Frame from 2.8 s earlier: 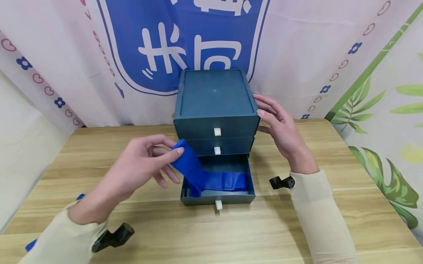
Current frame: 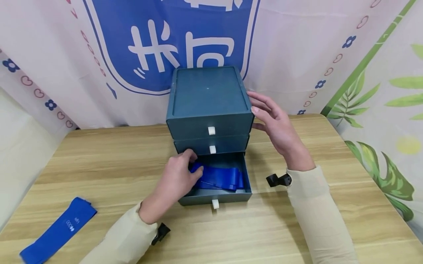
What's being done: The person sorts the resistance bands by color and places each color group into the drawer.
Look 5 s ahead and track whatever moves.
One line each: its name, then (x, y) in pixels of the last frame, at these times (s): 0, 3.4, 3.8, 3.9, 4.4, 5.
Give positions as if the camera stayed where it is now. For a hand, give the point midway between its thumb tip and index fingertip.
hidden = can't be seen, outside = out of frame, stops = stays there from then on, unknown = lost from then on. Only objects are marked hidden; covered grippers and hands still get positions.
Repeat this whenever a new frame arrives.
blue resistance band: (59, 230) hidden (90, 179) (98, 173) (167, 163) (209, 170)

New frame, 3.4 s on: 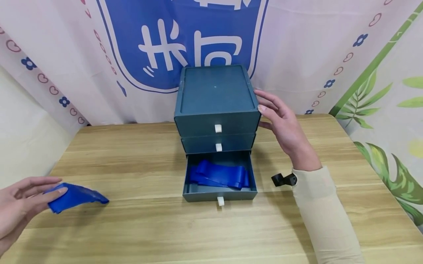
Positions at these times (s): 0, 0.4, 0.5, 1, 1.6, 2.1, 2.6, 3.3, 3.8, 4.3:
blue resistance band: hidden (102, 172) (109, 167) (174, 159) (214, 167) (231, 174) (232, 176) (223, 176) (222, 177) (219, 177)

